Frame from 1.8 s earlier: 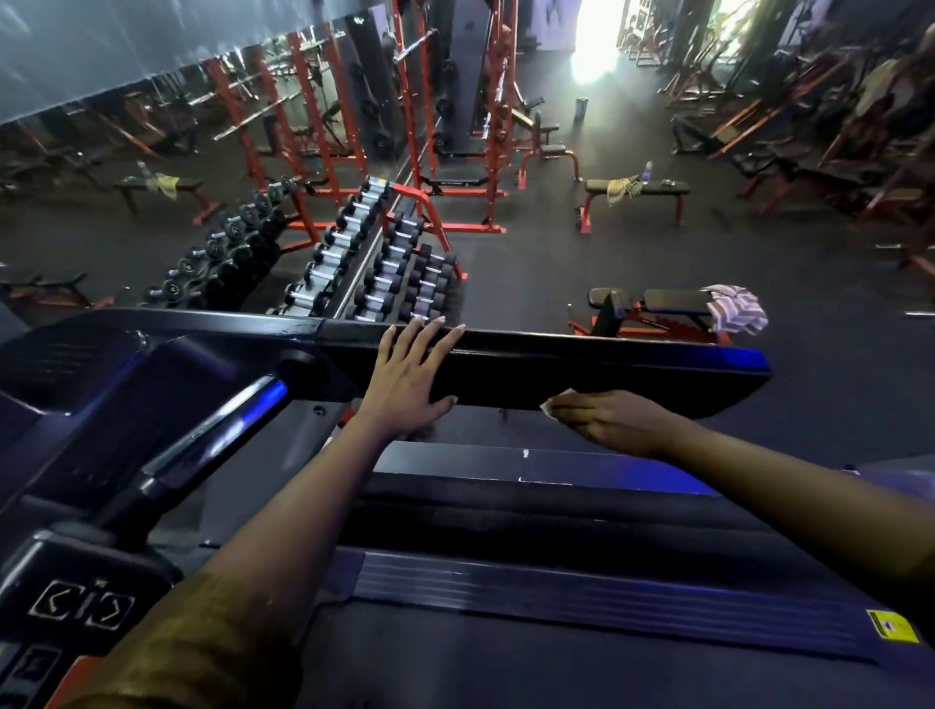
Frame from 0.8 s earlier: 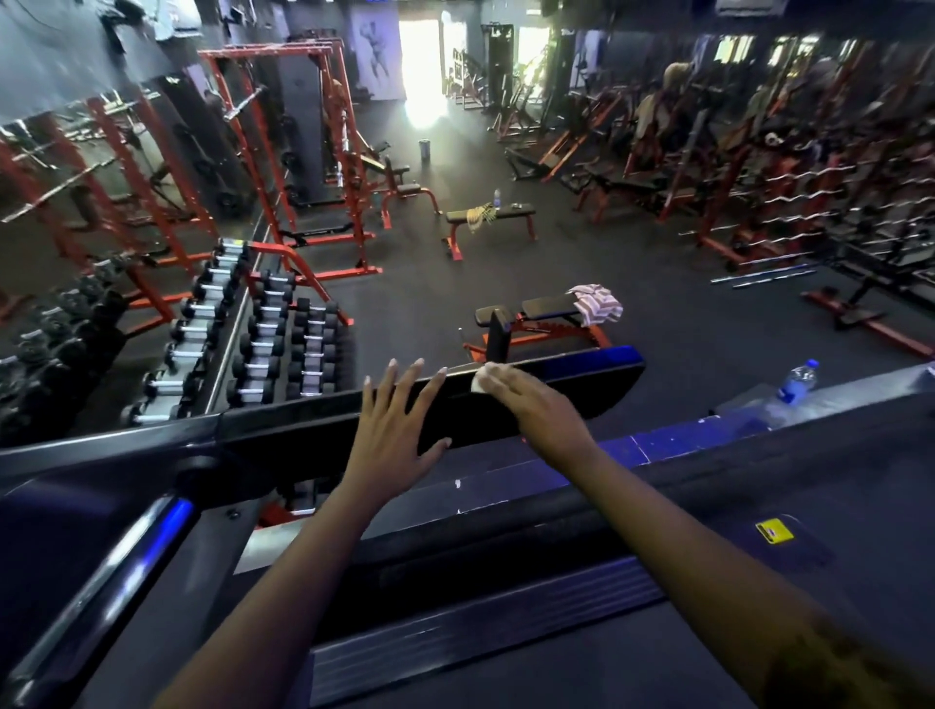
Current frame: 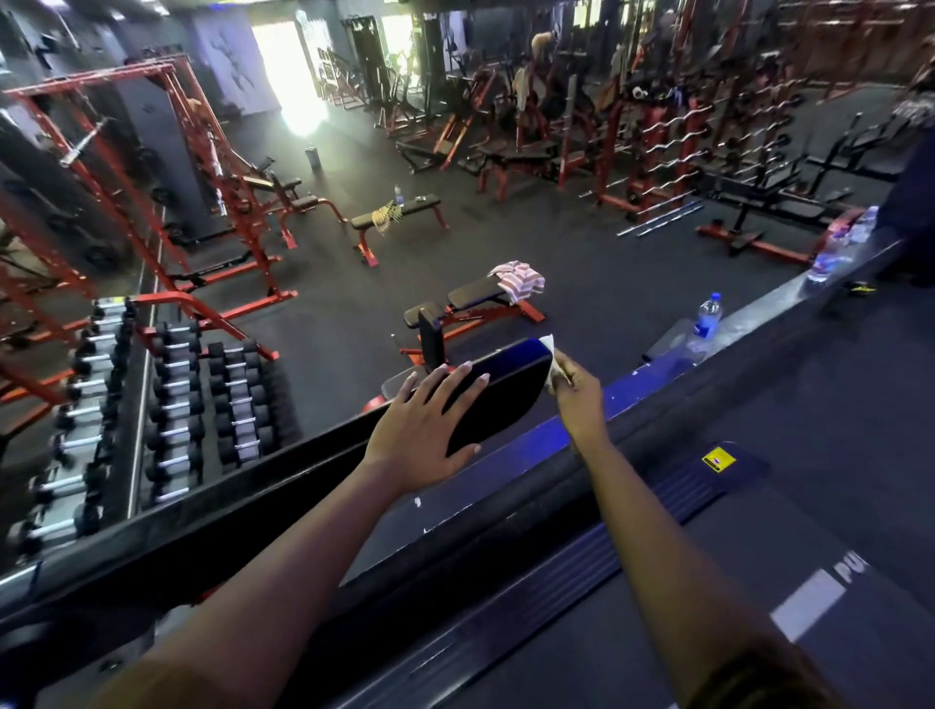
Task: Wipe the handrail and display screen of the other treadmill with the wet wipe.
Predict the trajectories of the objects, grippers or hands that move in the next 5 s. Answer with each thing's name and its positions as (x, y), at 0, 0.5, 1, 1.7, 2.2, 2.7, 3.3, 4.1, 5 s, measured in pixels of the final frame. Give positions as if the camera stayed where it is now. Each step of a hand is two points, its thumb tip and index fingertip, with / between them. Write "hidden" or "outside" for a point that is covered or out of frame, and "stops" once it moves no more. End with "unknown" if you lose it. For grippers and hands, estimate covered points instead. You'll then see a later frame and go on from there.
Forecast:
white wet wipe: (551, 358) (552, 367) (534, 431) (886, 433) outside outside outside (891, 272) (725, 287)
left hand: (476, 444)/(474, 379) (477, 442)/(474, 380) (485, 436)/(480, 371) (820, 422)/(810, 387) outside outside outside (852, 286)/(837, 281) (736, 331)/(719, 341)
right hand: (557, 383)/(544, 353) (553, 390)/(548, 358) (544, 442)/(535, 422) (928, 440)/(896, 426) outside outside outside (891, 266)/(883, 274) (726, 283)/(723, 289)

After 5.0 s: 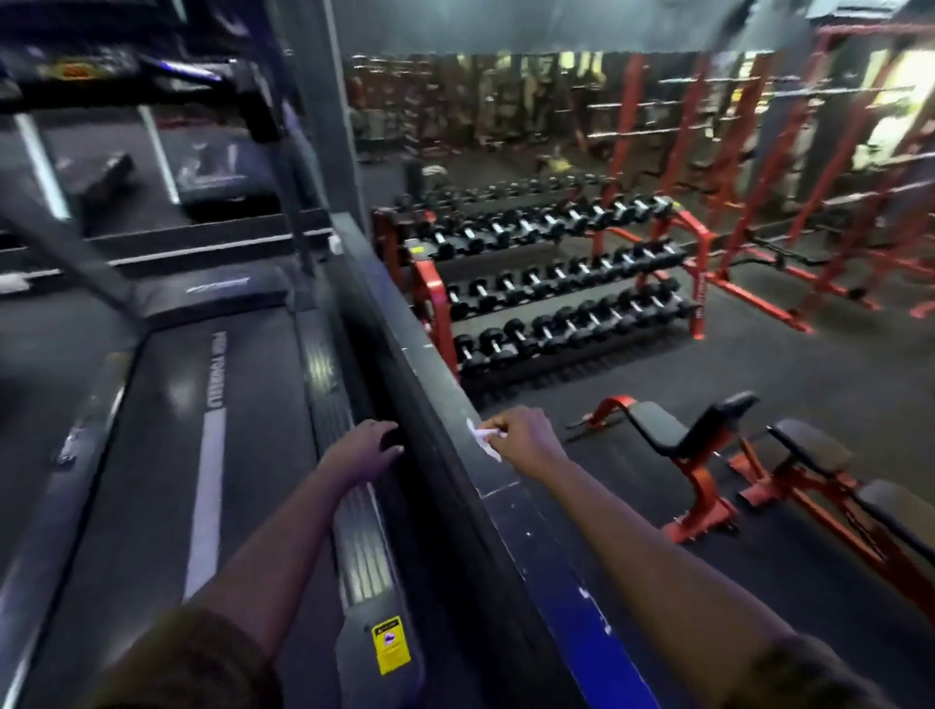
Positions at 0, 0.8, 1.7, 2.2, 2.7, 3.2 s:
white wet wipe: (484, 439) (347, 203) (259, 86) (260, 78) (268, 112) (263, 99)
left hand: (398, 450)/(390, 425) (293, 197)/(275, 170) (275, 122)/(237, 87) (271, 83)/(243, 65) (261, 68)/(244, 67) (261, 76)/(249, 76)
right hand: (486, 435)/(492, 451) (356, 200)/(351, 203) (271, 102)/(258, 84) (274, 89)/(260, 73) (274, 136)/(271, 111) (263, 124)/(264, 98)

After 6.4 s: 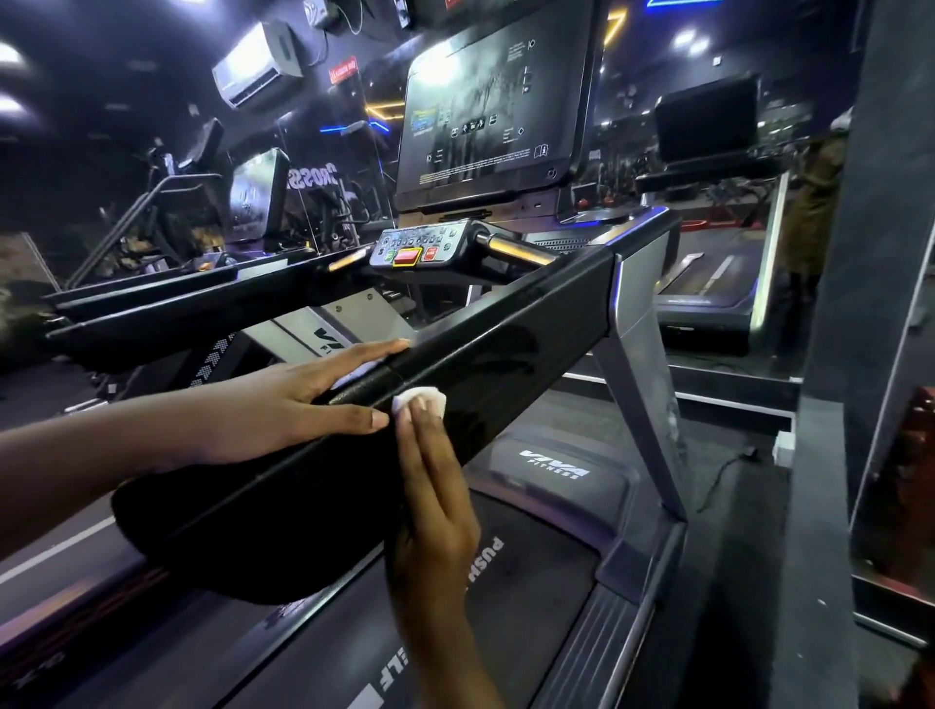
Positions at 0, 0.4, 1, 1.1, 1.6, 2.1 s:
white wet wipe: hidden hidden (547, 344) (563, 341) (504, 317) (591, 333)
left hand: (388, 418)/(396, 343) (405, 417)/(415, 334) (472, 377)/(478, 301) (472, 371)/(478, 297) (486, 376)/(486, 298) (479, 375)/(479, 299)

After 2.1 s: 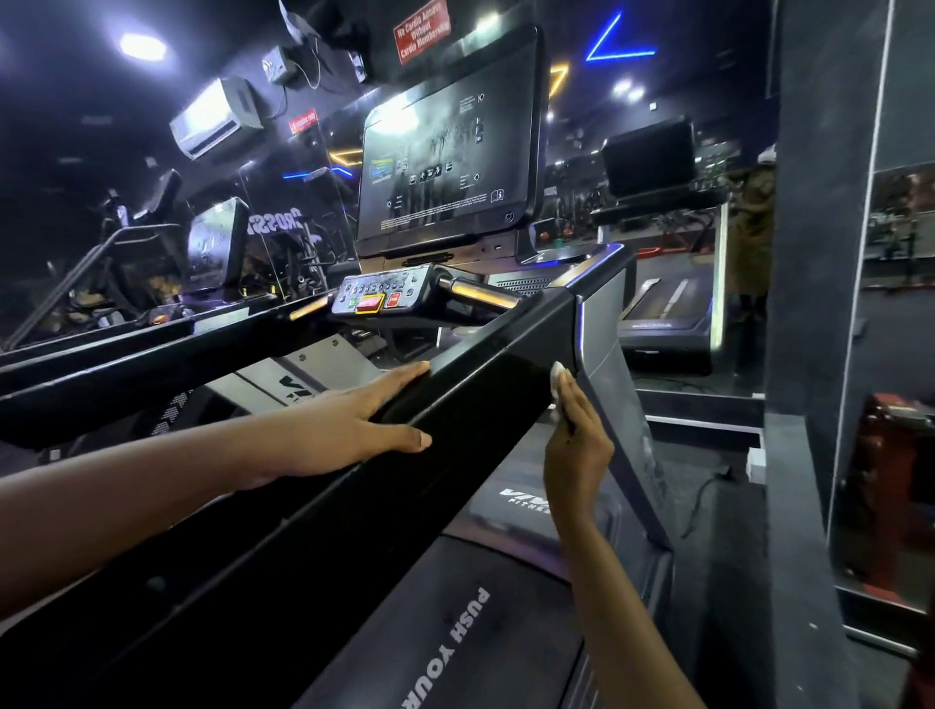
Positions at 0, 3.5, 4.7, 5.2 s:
white wet wipe: (558, 379) hidden hidden (575, 348)
left hand: (442, 440)/(439, 355) (500, 383)/(497, 325) stops

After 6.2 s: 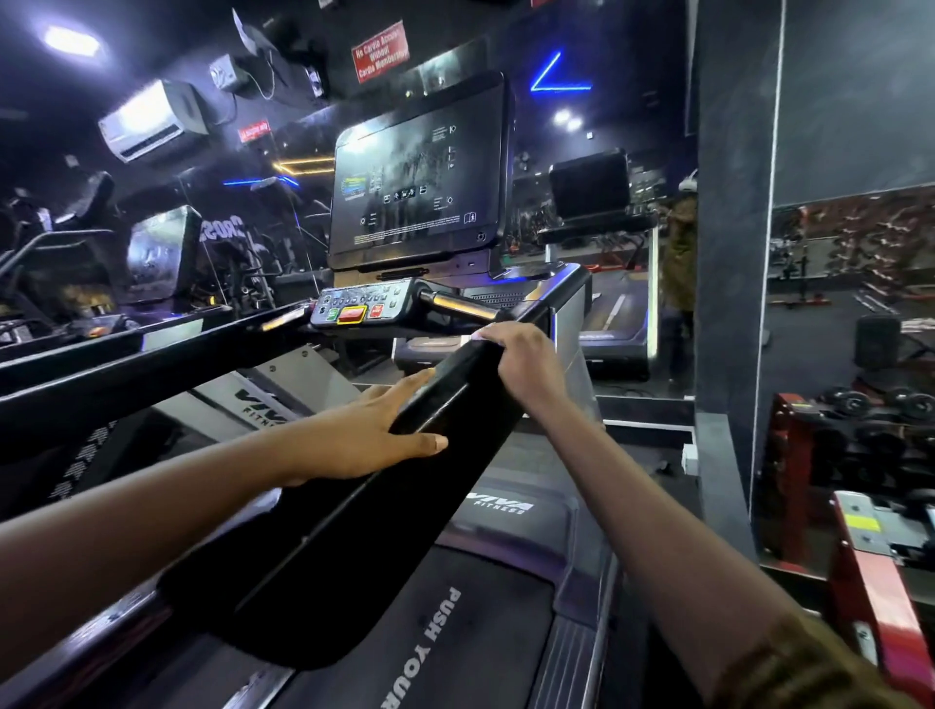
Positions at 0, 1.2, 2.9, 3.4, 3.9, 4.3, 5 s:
white wet wipe: (481, 336) (473, 450) (412, 396) (298, 466) (435, 425) (373, 535) (388, 557)
left hand: (450, 434)/(444, 358) (449, 438)/(446, 367) (331, 524)/(339, 398) (298, 524)/(276, 396) (279, 575)/(318, 446) (272, 585)/(310, 447) (269, 593)/(299, 449)
right hand: (501, 349)/(474, 335) (496, 476)/(493, 426) (440, 427)/(399, 391) (330, 491)/(290, 463) (442, 470)/(436, 420) (393, 595)/(384, 514) (389, 615)/(389, 536)

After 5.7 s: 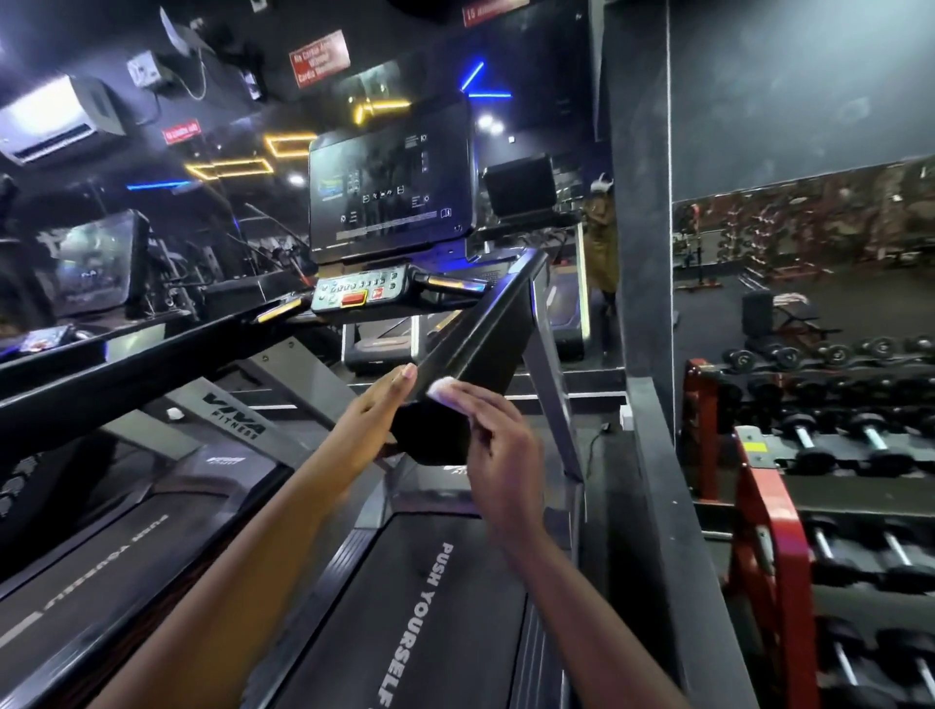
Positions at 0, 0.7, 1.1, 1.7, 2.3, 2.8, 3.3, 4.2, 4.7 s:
white wet wipe: (444, 390) (471, 441) (443, 446) (290, 655) (218, 612) (232, 434) (267, 297) (333, 218) (309, 181)
left hand: (418, 368)/(435, 373) (449, 373)/(424, 349) (411, 381)/(417, 385) outside/(234, 679) (150, 668)/(142, 656) (165, 477)/(167, 476) (221, 336)/(229, 328) (309, 241)/(303, 242) (306, 203)/(310, 202)
right hand: (473, 420)/(445, 385) (467, 470)/(472, 421) (451, 469)/(442, 424) (287, 651)/(276, 638) (221, 595)/(213, 597) (235, 427)/(229, 430) (275, 290)/(267, 287) (338, 218)/(332, 214) (317, 181)/(310, 179)

